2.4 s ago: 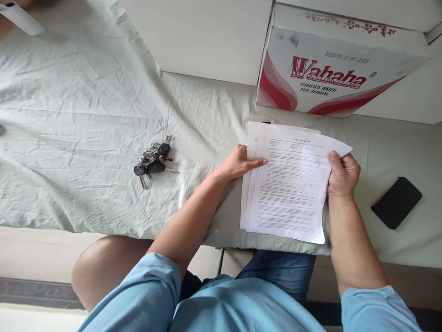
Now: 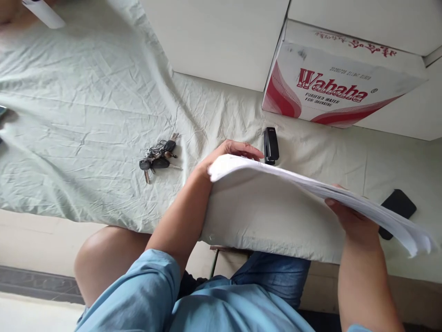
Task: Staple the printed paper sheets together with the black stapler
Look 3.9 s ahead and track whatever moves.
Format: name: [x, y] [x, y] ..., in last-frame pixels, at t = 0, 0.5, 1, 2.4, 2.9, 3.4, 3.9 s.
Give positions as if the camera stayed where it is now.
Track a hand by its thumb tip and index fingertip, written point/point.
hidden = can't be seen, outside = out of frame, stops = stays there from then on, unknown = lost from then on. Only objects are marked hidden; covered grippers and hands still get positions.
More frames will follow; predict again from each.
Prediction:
stack of printed white paper sheets: [318, 189] [323, 161] [323, 164] [291, 213] [291, 210] [290, 211] [291, 202]
left hand: [254, 151]/[255, 138] [258, 161]/[255, 154] [259, 155]/[252, 158] [254, 158]/[262, 153] [249, 158]/[274, 158] [251, 161]/[275, 158] [263, 146]/[259, 160]
right hand: [324, 202]/[326, 191] [319, 192]/[329, 174] [317, 192]/[326, 178] [303, 165]/[302, 168] [306, 165]/[304, 167] [307, 166]/[305, 168] [322, 163]/[320, 166]

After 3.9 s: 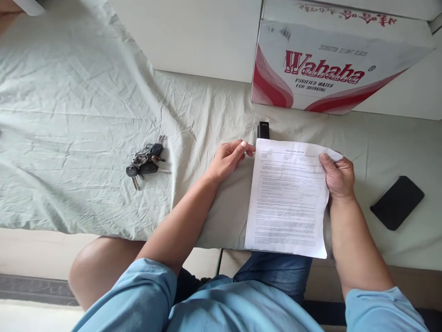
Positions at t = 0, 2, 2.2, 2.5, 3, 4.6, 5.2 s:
stack of printed white paper sheets: [289, 197] [283, 178] [284, 179] [284, 183] [286, 181] [304, 138] [318, 163]
left hand: [252, 142]/[252, 156] [252, 145]/[246, 156] [246, 140]/[242, 159] [257, 152]/[254, 159] [256, 150]/[254, 156] [246, 141]/[251, 131] [250, 165]/[250, 158]
right hand: [319, 154]/[318, 158] [323, 151]/[324, 152] [324, 151]/[324, 152] [321, 152]/[322, 153] [329, 150]/[330, 151] [309, 195]/[314, 178] [326, 204]/[340, 191]

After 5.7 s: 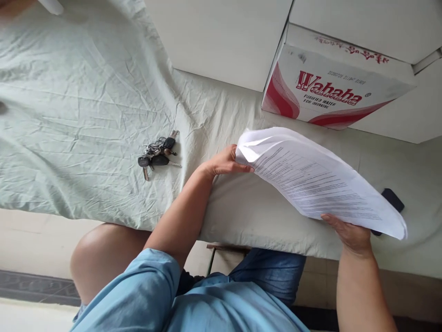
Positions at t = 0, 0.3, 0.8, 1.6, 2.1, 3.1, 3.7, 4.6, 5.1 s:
stack of printed white paper sheets: [319, 179] [323, 174] [319, 172] [284, 225] [287, 214] [288, 209] [291, 208] [288, 197] [287, 191]
right hand: [316, 211]/[329, 191] [311, 204]/[317, 192] [305, 199]/[308, 186] [307, 185]/[301, 181] [303, 172]/[300, 177] [306, 168]/[305, 175] [308, 168]/[306, 171] [322, 167]/[320, 166] [319, 167]/[326, 169]

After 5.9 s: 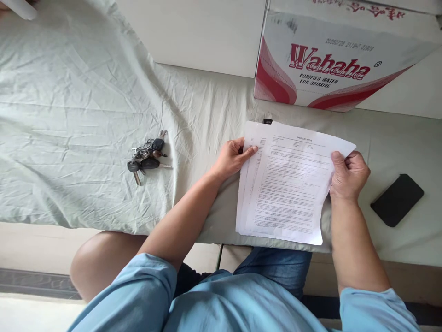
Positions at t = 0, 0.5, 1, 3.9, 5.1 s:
stack of printed white paper sheets: [289, 183] [287, 185] [285, 187] [306, 140] [288, 213]
left hand: [263, 149]/[252, 155] [262, 149]/[257, 157] [266, 159]/[259, 158] unknown
right hand: [332, 151]/[337, 155] [329, 151]/[332, 154] [328, 152]/[329, 156] [317, 177]/[317, 163] [302, 165]/[302, 172]

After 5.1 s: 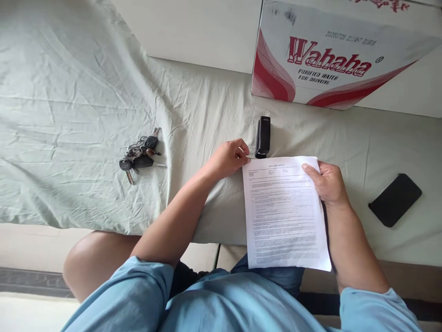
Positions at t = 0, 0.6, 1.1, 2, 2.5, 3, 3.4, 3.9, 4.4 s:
stack of printed white paper sheets: [285, 213] [286, 208] [286, 206] [285, 196] [280, 187] [280, 187] [283, 187] [285, 185] [279, 180]
left hand: [247, 162]/[247, 158] [245, 148]/[260, 141] [242, 153]/[261, 147] [259, 153]/[243, 166] [259, 147]/[237, 156] [256, 148]/[249, 158] [258, 148]/[251, 156] [254, 143]/[249, 159] [254, 148]/[250, 150]
right hand: [299, 164]/[300, 171] [308, 161]/[306, 165] [306, 160]/[306, 165] [318, 157]/[317, 160] [314, 159]/[322, 158] [316, 158]/[319, 162] [321, 157]/[326, 160] [330, 154]/[335, 158] [330, 155]/[328, 152]

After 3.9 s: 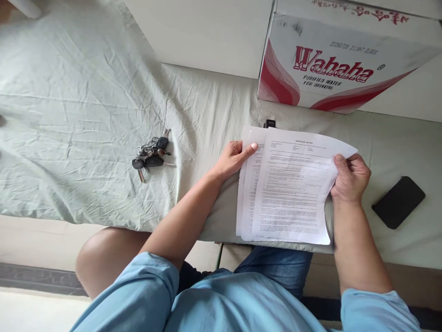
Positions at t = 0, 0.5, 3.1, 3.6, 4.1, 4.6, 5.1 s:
stack of printed white paper sheets: [290, 185] [284, 181] [319, 172] [325, 192] [318, 191] [294, 194] [280, 225]
left hand: [261, 145]/[255, 159] [261, 149]/[256, 151] [244, 176]/[244, 168] [249, 180]/[248, 165] [254, 169]/[254, 164] [260, 163]/[243, 169] [263, 184]/[254, 186]
right hand: [334, 156]/[339, 160] [334, 157]/[332, 155] [314, 206]/[326, 193] [313, 207]/[319, 197] [314, 203]/[319, 188] [333, 226]/[325, 212] [307, 179]/[305, 176]

